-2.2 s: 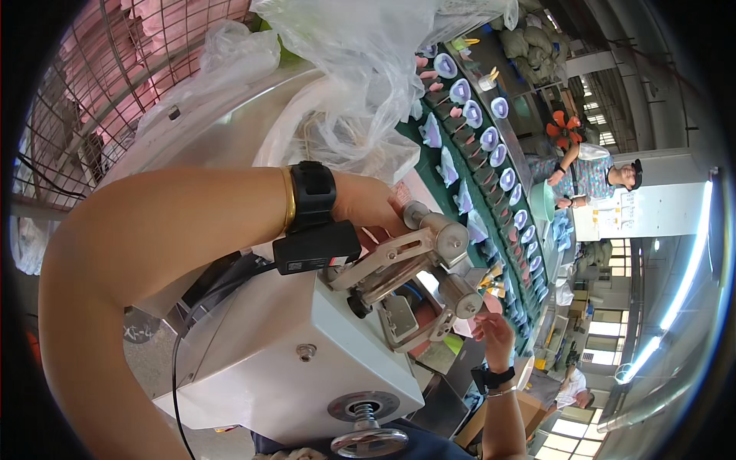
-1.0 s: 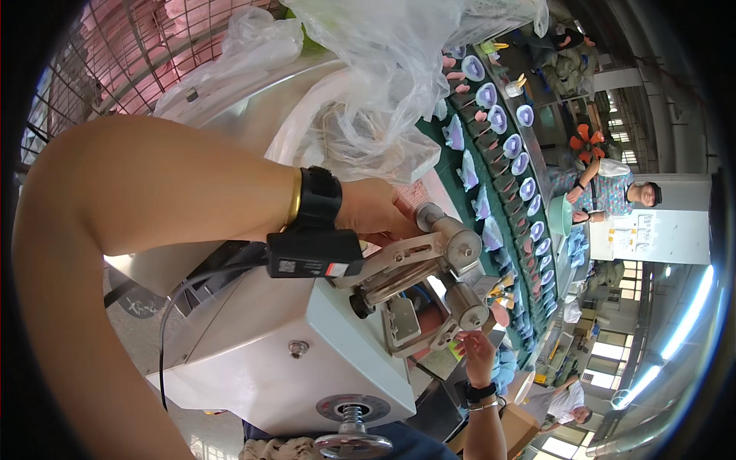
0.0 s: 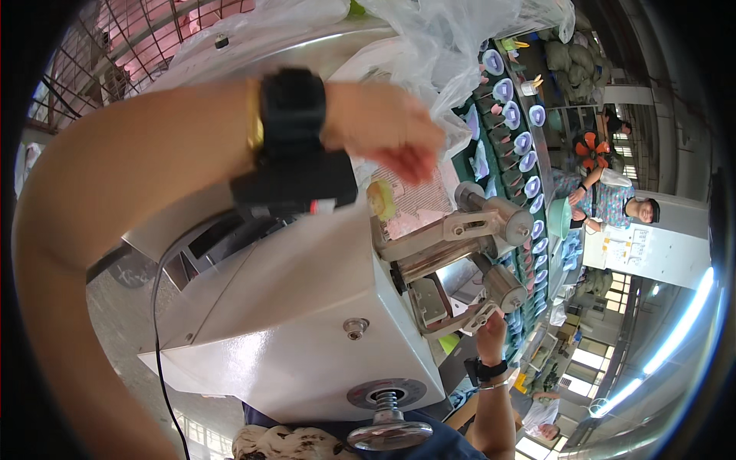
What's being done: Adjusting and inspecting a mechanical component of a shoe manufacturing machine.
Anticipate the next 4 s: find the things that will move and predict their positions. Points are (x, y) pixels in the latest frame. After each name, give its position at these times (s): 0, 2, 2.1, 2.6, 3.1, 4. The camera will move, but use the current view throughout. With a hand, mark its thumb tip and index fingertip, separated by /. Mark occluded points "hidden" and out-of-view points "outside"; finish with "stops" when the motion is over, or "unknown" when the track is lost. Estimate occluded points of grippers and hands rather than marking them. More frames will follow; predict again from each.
left hand: (446, 148)/(431, 165) (469, 213)/(463, 223) (470, 212)/(461, 222) (471, 215)/(457, 226) (412, 162)/(400, 172) (429, 184)/(428, 182)
right hand: (476, 318)/(473, 311) (409, 349)/(407, 344) (410, 347)/(408, 341) (404, 353)/(407, 354) (418, 335)/(416, 335) (433, 319)/(430, 310)

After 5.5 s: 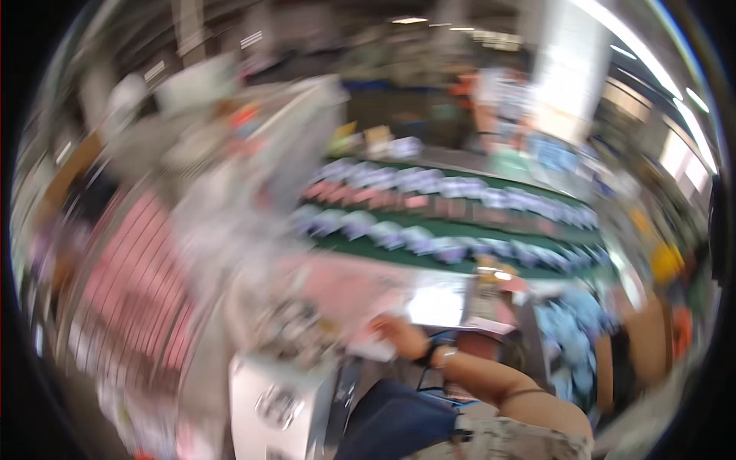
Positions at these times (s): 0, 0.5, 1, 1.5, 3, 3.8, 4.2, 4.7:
smooth metal roller: (280, 315) (280, 315) (280, 315) (280, 315) (280, 315) (280, 315) (285, 317) (281, 331)
left hand: (243, 445)/(254, 451) outside (222, 356)/(225, 356) (153, 390)/(157, 387) (296, 295)/(293, 294) (288, 294)/(288, 293) (298, 317)/(285, 307) (298, 340)/(274, 314)
right hand: (382, 331)/(371, 328) (386, 307)/(381, 307) (411, 267)/(404, 258) (502, 76)/(493, 67) (313, 315)/(310, 314) (311, 304)/(310, 303) (313, 334)/(309, 339) (315, 333)/(309, 335)

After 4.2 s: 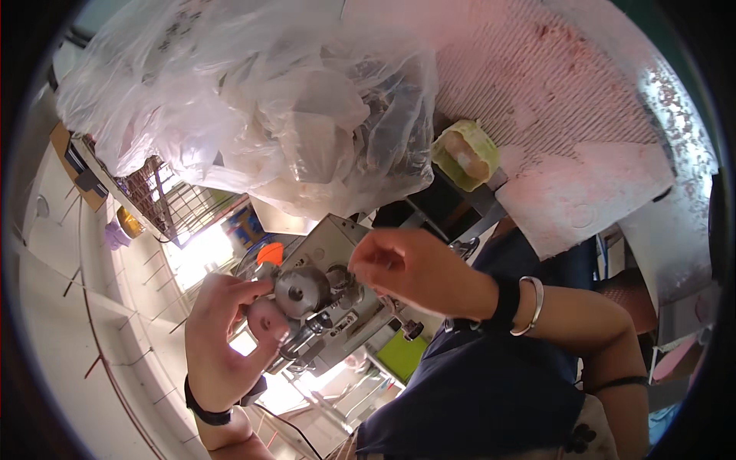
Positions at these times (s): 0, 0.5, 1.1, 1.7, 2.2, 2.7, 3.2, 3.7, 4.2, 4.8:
thin white thread: hidden hidden hidden hidden hidden hidden hidden hidden (324, 256) (330, 302)
knurled metal roller: (300, 292) (300, 292) (304, 297) (304, 308) (298, 306) (298, 300) (294, 299) (290, 297) stops
smooth metal roller: (267, 321) (269, 331) (277, 338) (275, 346) (267, 335) (266, 333) (261, 329) (259, 327) (256, 326) (252, 329)
left hand: (283, 332)/(266, 293) (296, 344)/(250, 314) (306, 348)/(249, 332) (306, 362)/(252, 319) (298, 349)/(251, 311) (297, 345)/(249, 311) (290, 341)/(248, 304) (288, 336)/(245, 309) (285, 334)/(248, 302) (284, 335)/(236, 305)
right hand: (363, 274)/(361, 267) (350, 304)/(343, 296) (363, 313)/(353, 312) (368, 318)/(328, 287) (359, 304)/(316, 282) (364, 307)/(313, 279) (352, 306)/(325, 281) (338, 293)/(329, 281) (334, 228)/(329, 238) (351, 260)/(342, 258)

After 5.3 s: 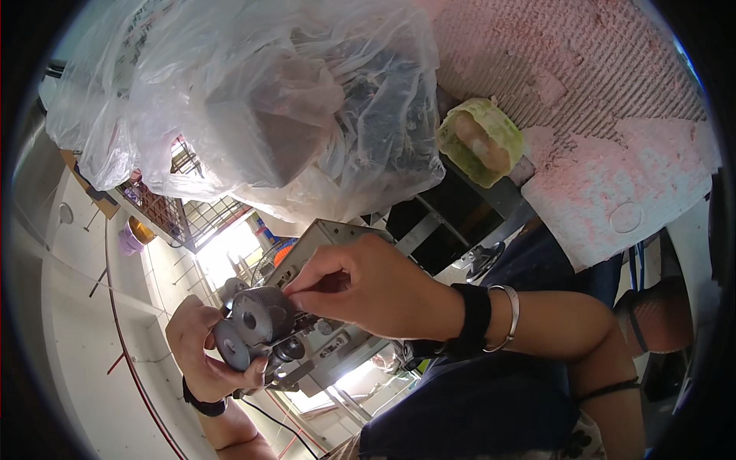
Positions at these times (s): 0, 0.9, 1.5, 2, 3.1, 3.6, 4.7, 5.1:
thin white thread: (294, 332) (295, 326) (380, 226) hidden hidden hidden hidden hidden
knurled metal roller: (259, 315) (257, 314) (257, 314) (257, 314) (269, 321) (271, 323) (276, 316) (276, 316)
smooth metal roller: (231, 345) (228, 339) (230, 340) (237, 340) (242, 349) (242, 349) (244, 343) (248, 345)
left hand: (269, 361)/(212, 315) (265, 351)/(213, 312) (266, 348)/(217, 311) (274, 352)/(216, 337) (278, 358)/(220, 342) (268, 367)/(225, 321) (279, 357)/(227, 331) (281, 361)/(226, 331)
right hand: (305, 309)/(298, 295) (320, 271)/(324, 273) (562, 124)/(538, 122) unknown

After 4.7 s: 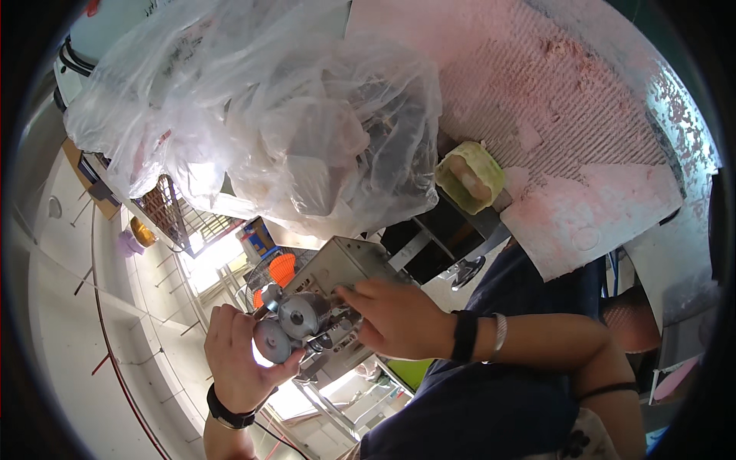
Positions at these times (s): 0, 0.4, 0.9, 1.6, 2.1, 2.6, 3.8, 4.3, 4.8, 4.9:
knurled metal roller: (301, 315) (301, 315) (309, 325) (311, 326) (315, 330) (309, 324) (297, 315) stops
smooth metal roller: (271, 340) (274, 343) (282, 353) (286, 364) (288, 369) (283, 358) (270, 339) stops
left hand: (301, 352)/(257, 330) (302, 355)/(255, 330) (311, 364)/(266, 326) (314, 378)/(271, 336) (314, 382)/(274, 341) (315, 369)/(270, 332) (299, 344)/(252, 346) (295, 350)/(246, 335) (291, 349)/(246, 332) (297, 351)/(250, 335)
right hand: (364, 325)/(342, 284) (365, 289)/(335, 255) (390, 345)/(328, 307) (375, 317)/(325, 306) (380, 323)/(326, 297) (370, 332)/(321, 287) (361, 325)/(323, 284) (351, 330)/(309, 287) (365, 340)/(325, 307) (370, 335)/(332, 295)

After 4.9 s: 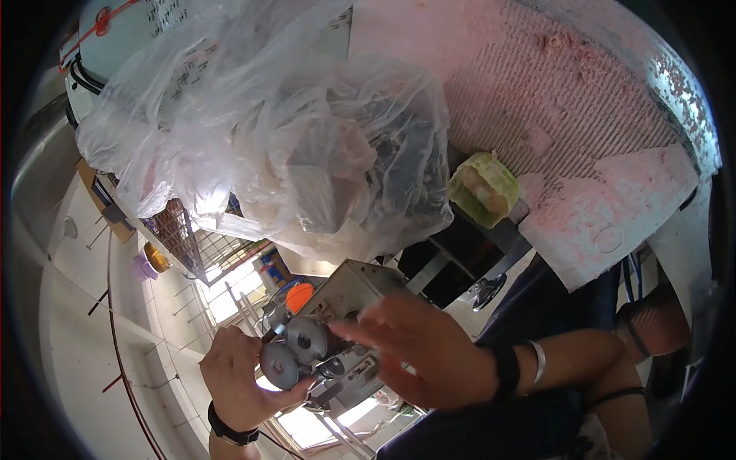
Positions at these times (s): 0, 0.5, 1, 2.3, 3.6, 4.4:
right hand: (385, 360)/(341, 316) (371, 349)/(315, 302) (377, 367)/(333, 321) (389, 354)/(347, 299) (347, 336)/(347, 325) (401, 311)/(391, 292)

